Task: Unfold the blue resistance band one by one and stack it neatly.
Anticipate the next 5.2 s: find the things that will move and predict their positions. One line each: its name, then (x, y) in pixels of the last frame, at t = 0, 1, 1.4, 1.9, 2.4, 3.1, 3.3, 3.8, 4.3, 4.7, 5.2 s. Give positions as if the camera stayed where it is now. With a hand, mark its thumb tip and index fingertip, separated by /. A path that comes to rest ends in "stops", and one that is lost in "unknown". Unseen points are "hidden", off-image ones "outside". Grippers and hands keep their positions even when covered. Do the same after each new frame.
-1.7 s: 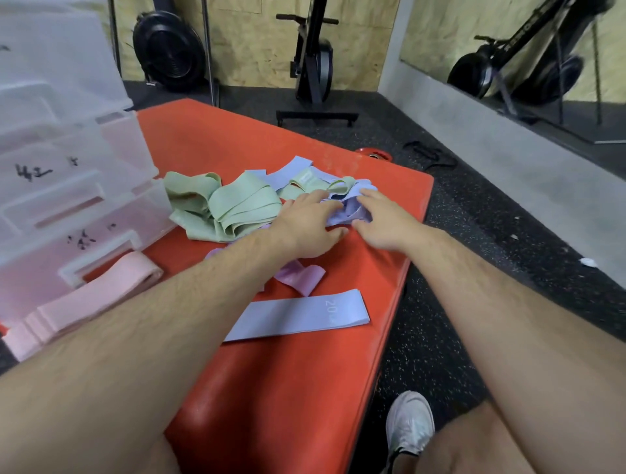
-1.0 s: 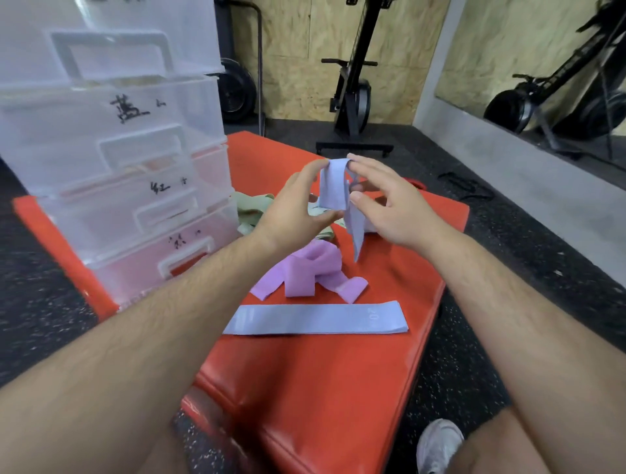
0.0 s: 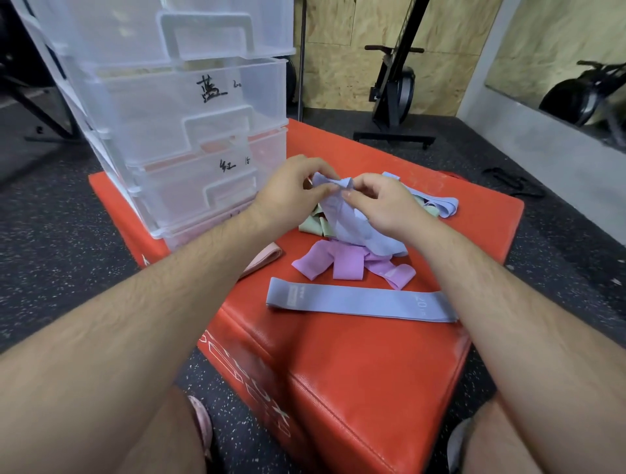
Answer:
blue resistance band: (354, 221) (356, 226) (365, 244) (371, 271) (349, 307) (357, 285) (354, 297) (364, 301) stops
left hand: (334, 185)/(335, 182) (294, 166)/(287, 178) (290, 200)/(287, 212) (284, 233)/(279, 245) (280, 252)/(274, 260) (278, 269)/(268, 272) (284, 278)/(271, 274) (312, 321)/(313, 296) (325, 304)/(323, 281) (370, 247)/(367, 224) (369, 216)/(370, 201)
right hand: (345, 192)/(347, 200) (388, 251)/(401, 236) (451, 268)/(438, 249) (461, 279)/(453, 260) (427, 312)/(432, 308) (444, 297)/(443, 284) (439, 305)/(436, 289) (431, 327)/(415, 295) (418, 308)/(404, 278) (387, 237)/(375, 217) (383, 212)/(382, 206)

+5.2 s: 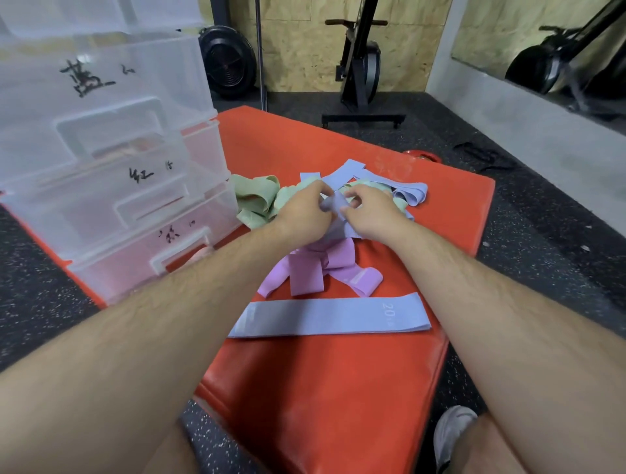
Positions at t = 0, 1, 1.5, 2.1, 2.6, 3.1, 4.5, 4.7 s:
blue resistance band: (337, 215) (347, 199) (332, 226) (340, 222) (322, 228) (325, 236) (326, 314) (326, 311)
left hand: (329, 214)/(330, 197) (339, 168)/(340, 152) (332, 169)/(337, 146) (326, 163)/(314, 168) (282, 184)/(275, 188) (225, 191)/(219, 201) (262, 351)/(267, 319) (264, 343)/(269, 313)
right hand: (345, 207)/(344, 200) (377, 163)/(364, 143) (329, 188)/(343, 164) (332, 171)/(324, 174) (333, 247)/(338, 227) (382, 256)/(389, 248) (405, 339)/(394, 311) (407, 334)/(395, 308)

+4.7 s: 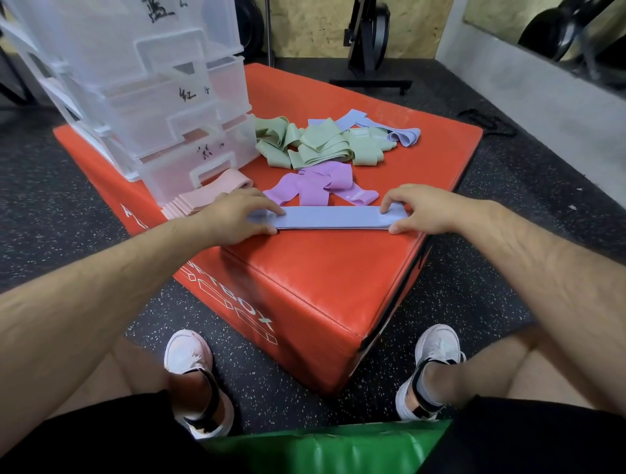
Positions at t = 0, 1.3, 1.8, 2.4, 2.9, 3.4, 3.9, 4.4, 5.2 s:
blue resistance band: (396, 132) (396, 132) (400, 128) outside (357, 103) (377, 104) (347, 134) (315, 114) (322, 201)
blue resistance band: (345, 120) (345, 120) (350, 115) outside (314, 111) (303, 149) stops
green resistance band: hidden hidden hidden (364, 48) (336, 150) (341, 166) stops
left hand: (280, 231)/(284, 212) (333, 113)/(334, 109) (338, 119)/(338, 119) outside (306, 101)/(313, 87) (327, 88)/(319, 75) (334, 97)/(335, 99) (294, 87)/(282, 101) (258, 193)/(250, 183)
right hand: (390, 231)/(382, 213) (357, 110)/(356, 105) (363, 124)/(362, 124) outside (375, 90)/(371, 77) (403, 59)/(391, 50) (342, 126)/(346, 122) (340, 145)/(343, 139) (394, 201)/(387, 191)

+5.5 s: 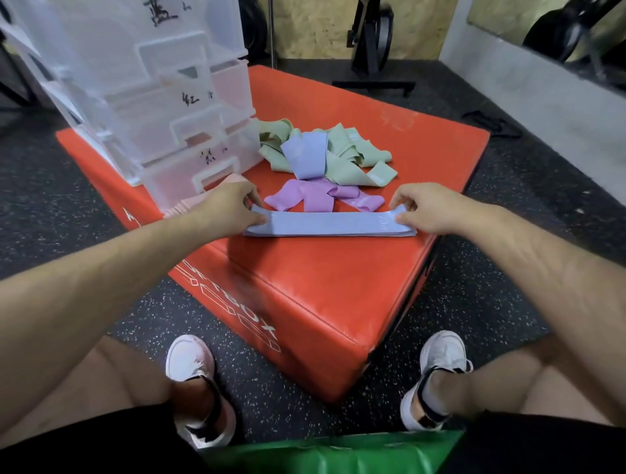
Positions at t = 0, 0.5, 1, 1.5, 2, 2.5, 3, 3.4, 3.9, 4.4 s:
blue resistance band: (306, 154) (306, 154) (306, 154) (311, 151) (312, 147) (314, 142) (312, 137) (308, 147) (291, 159) (284, 127)
left hand: (261, 218)/(257, 210) (272, 241)/(283, 219) (299, 220)/(294, 201) (311, 165)/(305, 153) (310, 137)/(308, 128) (311, 122)/(318, 109) (309, 113)/(308, 119) (299, 108)/(295, 116) (299, 118)/(294, 120) (265, 73)/(261, 80)
right hand: (400, 219)/(394, 210) (394, 241)/(384, 219) (366, 212)/(371, 200) (319, 163)/(320, 157) (328, 141)/(323, 135) (325, 120)/(315, 104) (332, 131)/(318, 117) (319, 124)/(308, 116) (303, 132)/(300, 126) (284, 131)/(291, 131)

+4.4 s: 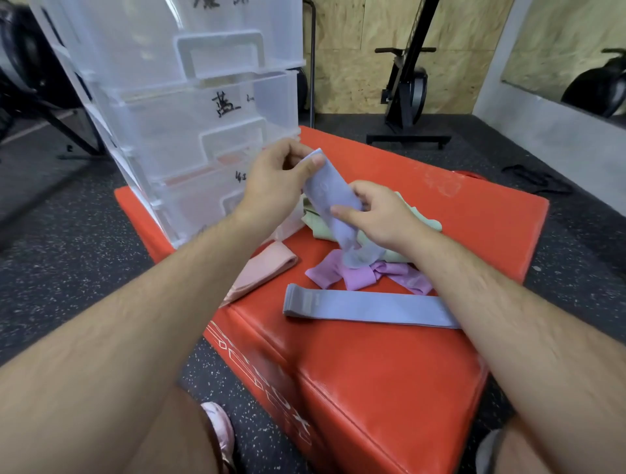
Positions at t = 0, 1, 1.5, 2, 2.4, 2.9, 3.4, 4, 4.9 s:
blue resistance band: (335, 207) (382, 255) (380, 303) (378, 306) (382, 309) (384, 309) hidden hidden hidden
stack of blue resistance bands: (374, 311) (374, 311) (374, 311) (374, 311) (374, 311) (381, 308) (401, 307) (446, 317) (366, 313)
left hand: (320, 156)/(315, 163) (294, 224)/(288, 229) (303, 276)/(290, 275) (300, 290)/(295, 278) (320, 320)/(324, 294) (322, 324)/(324, 297) (398, 339)/(398, 312) (430, 315)/(432, 304) (321, 299)/(326, 275)
right hand: (333, 209)/(341, 208) (465, 274)/(470, 264) (468, 302)/(464, 282) (457, 308)/(450, 293) (453, 332)/(435, 304) (451, 312)/(441, 288) (457, 315)/(469, 310) (485, 296)/(499, 296) (331, 298)/(352, 290)

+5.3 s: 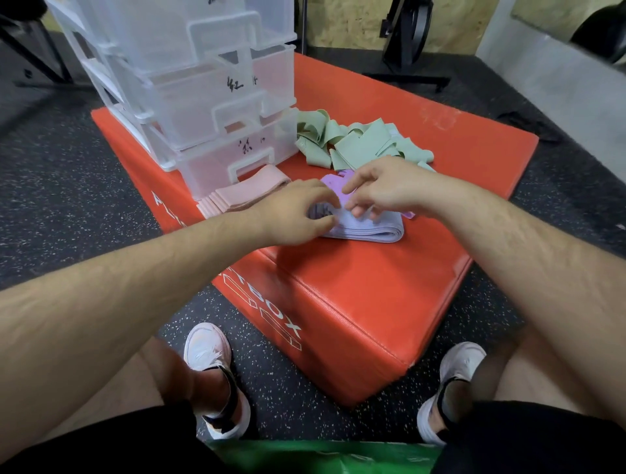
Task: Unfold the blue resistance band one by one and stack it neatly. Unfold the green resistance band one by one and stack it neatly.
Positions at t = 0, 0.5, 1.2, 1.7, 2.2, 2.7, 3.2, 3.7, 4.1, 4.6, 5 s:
stack of blue resistance bands: (362, 226) (371, 218) (534, 134) (530, 151) (556, 142) (499, 124) stops
green resistance band: (364, 153) (364, 153) (364, 153) (364, 153) (364, 153) (380, 156) (380, 139) (406, 134) (397, 153) (363, 170) (351, 173)
left hand: (334, 222)/(336, 208) (327, 215)/(323, 214) (467, 154)/(462, 141) (462, 181)/(461, 174) (470, 177)/(465, 168) (372, 162)/(371, 144) (344, 142)/(348, 120) (369, 113)/(368, 112) (375, 103)/(369, 83) (377, 82)/(372, 107) (352, 110)/(346, 119)
right hand: (359, 202)/(348, 198) (373, 219)/(388, 215) (471, 166)/(481, 146) (470, 181)/(469, 170) (480, 177)/(470, 162) (385, 167)/(379, 145) (387, 133)/(369, 109) (405, 134)/(386, 103) (396, 107)/(409, 80) (383, 124)/(384, 97) (352, 118)/(367, 87)

